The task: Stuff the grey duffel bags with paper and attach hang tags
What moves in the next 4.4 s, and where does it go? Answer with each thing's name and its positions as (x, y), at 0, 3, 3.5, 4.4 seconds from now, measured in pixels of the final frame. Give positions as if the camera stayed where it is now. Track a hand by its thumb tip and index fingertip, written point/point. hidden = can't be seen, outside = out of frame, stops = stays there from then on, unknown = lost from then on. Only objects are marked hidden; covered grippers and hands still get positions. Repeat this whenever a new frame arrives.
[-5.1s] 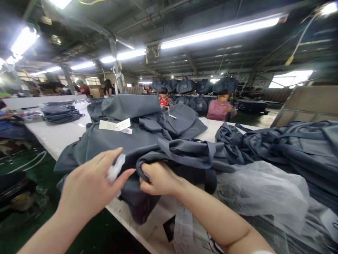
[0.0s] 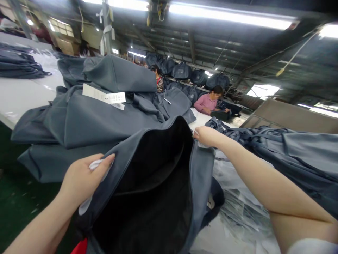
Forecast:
grey duffel bag: (153, 190) (152, 192) (149, 164) (141, 191)
white cloth: (92, 176) (80, 182) (69, 176) (49, 249)
folded dark shoulder strap: hidden (205, 110) (95, 197) (105, 187)
left hand: (112, 157)/(107, 169) (92, 164)/(89, 169) (78, 170)/(80, 174) (66, 229)/(72, 228)
right hand: (194, 136)/(195, 136) (190, 101)/(189, 103) (83, 210)/(95, 212) (96, 203)/(104, 206)

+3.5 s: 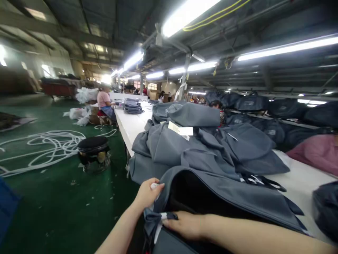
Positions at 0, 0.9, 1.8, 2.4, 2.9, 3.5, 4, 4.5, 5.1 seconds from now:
grey duffel bag: (222, 212) (216, 244) (219, 242) (216, 239) outside outside (239, 238) (239, 243) (223, 238)
white cloth: (155, 186) (140, 241) outside outside (132, 247) (202, 223) (295, 236) (307, 234) (272, 236)
folded dark shoulder strap: (168, 217) (177, 212) hidden hidden hidden hidden hidden hidden hidden
left hand: (161, 184)/(159, 188) (150, 232)/(151, 234) (129, 231)/(132, 227) (142, 242)/(143, 245) (140, 238)/(139, 240) (216, 227)/(218, 216) (307, 239)/(310, 239) (319, 239)/(308, 231) (306, 229)/(293, 223)
right hand: (162, 224)/(165, 233) (171, 224)/(173, 232) (154, 242)/outside (148, 233)/(151, 243) (153, 238)/(154, 232) (255, 253)/(236, 232) (326, 241)/(296, 223) (321, 237)/(314, 239) (300, 248)/(278, 221)

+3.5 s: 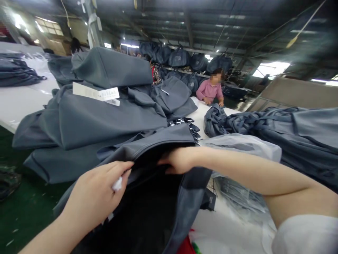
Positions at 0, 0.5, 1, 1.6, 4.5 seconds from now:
grey duffel bag: (145, 194) (168, 167) (169, 170) (158, 175) (142, 165)
white cloth: (117, 185) (188, 146) (194, 141) (179, 154) (114, 197)
left hand: (132, 178)/(136, 167) (192, 145)/(194, 143) (198, 141)/(195, 139) (193, 139)/(189, 139) (123, 178)/(123, 170)
right hand: (168, 171)/(159, 165) (201, 139)/(192, 138) (199, 139)/(197, 141) (191, 150)/(183, 142) (202, 135)/(202, 138)

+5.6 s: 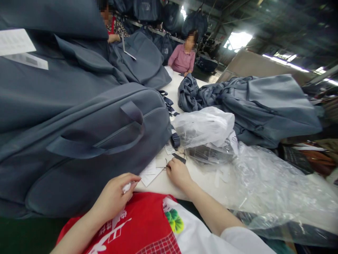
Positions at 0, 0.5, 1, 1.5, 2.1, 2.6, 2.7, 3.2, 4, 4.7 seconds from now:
white cloth: (127, 188) (147, 177) (151, 176) (154, 175) (154, 172) (154, 170) (154, 169) (145, 170) (101, 235) outside
black and white hang tags: (178, 159) (189, 160) (178, 178) (166, 163) (160, 162) (158, 159) (160, 163) (157, 165) (130, 205) (75, 236)
left hand: (136, 182)/(141, 182) (161, 166)/(163, 163) (176, 167)/(180, 152) (152, 165)/(160, 163) (155, 174)/(158, 172) (153, 174)/(160, 171) (150, 173)/(158, 170) (149, 164)/(150, 159) (128, 191)/(132, 190) (64, 226)/(76, 226)
right hand: (168, 168)/(168, 168) (201, 139)/(198, 141) (186, 143)/(183, 145) (174, 162)/(170, 155) (162, 167)/(163, 160) (168, 160)/(163, 158) (167, 164)/(161, 162) (163, 161)/(160, 161) (129, 146)/(129, 154) (38, 193)/(42, 204)

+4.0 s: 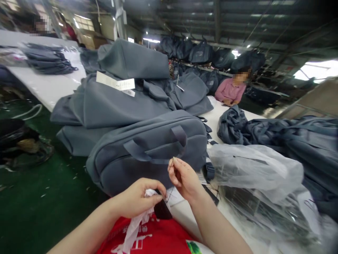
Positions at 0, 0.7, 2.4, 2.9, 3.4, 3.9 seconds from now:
grey duffel bag: (148, 152) (148, 152) (152, 152) (156, 156) (153, 154) (153, 154)
white cloth: (138, 220) (98, 217) (103, 148) (117, 145) (114, 144) (93, 156)
black and white hang tags: (162, 208) (123, 208) (116, 154) (127, 152) (130, 151) (132, 145)
left hand: (162, 195)/(165, 197) (122, 197)/(124, 202) (123, 130)/(120, 136) (128, 127)/(128, 127) (120, 130)/(124, 136) (105, 138)/(106, 148)
right hand: (172, 158)/(169, 164) (118, 167)/(114, 176) (132, 123)/(133, 127) (131, 152)/(122, 145) (117, 186)/(118, 162) (132, 160)/(137, 161)

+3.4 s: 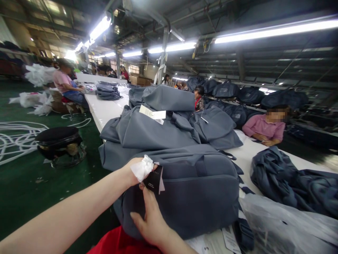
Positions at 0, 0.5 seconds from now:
white cloth: (142, 169) (126, 177)
black and white hang tags: (155, 179) (159, 173)
left hand: (150, 156)/(152, 163) (139, 162)/(137, 171)
right hand: (136, 217)/(141, 188) (156, 191)/(160, 192)

